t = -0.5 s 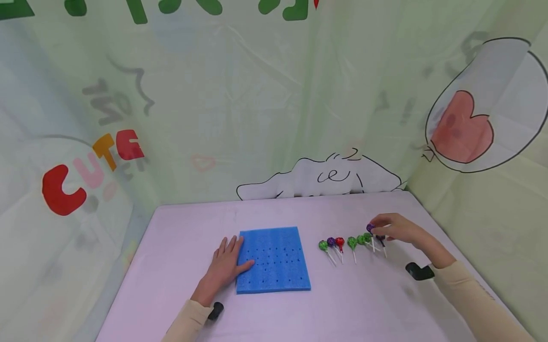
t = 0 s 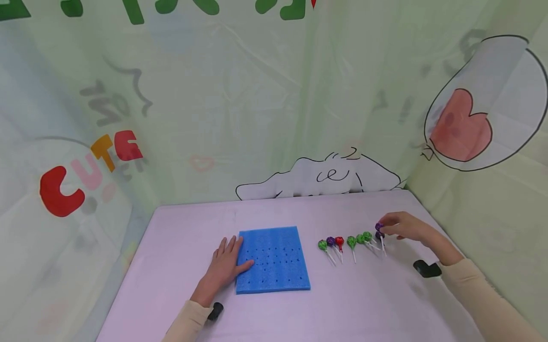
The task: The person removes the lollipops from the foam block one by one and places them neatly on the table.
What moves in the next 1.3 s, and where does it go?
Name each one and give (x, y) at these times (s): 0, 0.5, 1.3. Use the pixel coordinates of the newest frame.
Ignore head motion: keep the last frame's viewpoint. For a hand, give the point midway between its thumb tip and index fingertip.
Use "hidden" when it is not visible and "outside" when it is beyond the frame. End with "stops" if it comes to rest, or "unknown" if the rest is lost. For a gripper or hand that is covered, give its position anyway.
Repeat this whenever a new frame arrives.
purple lollipop: (379, 228) (387, 230) (389, 234)
right hand: (391, 228) (400, 229) (402, 234)

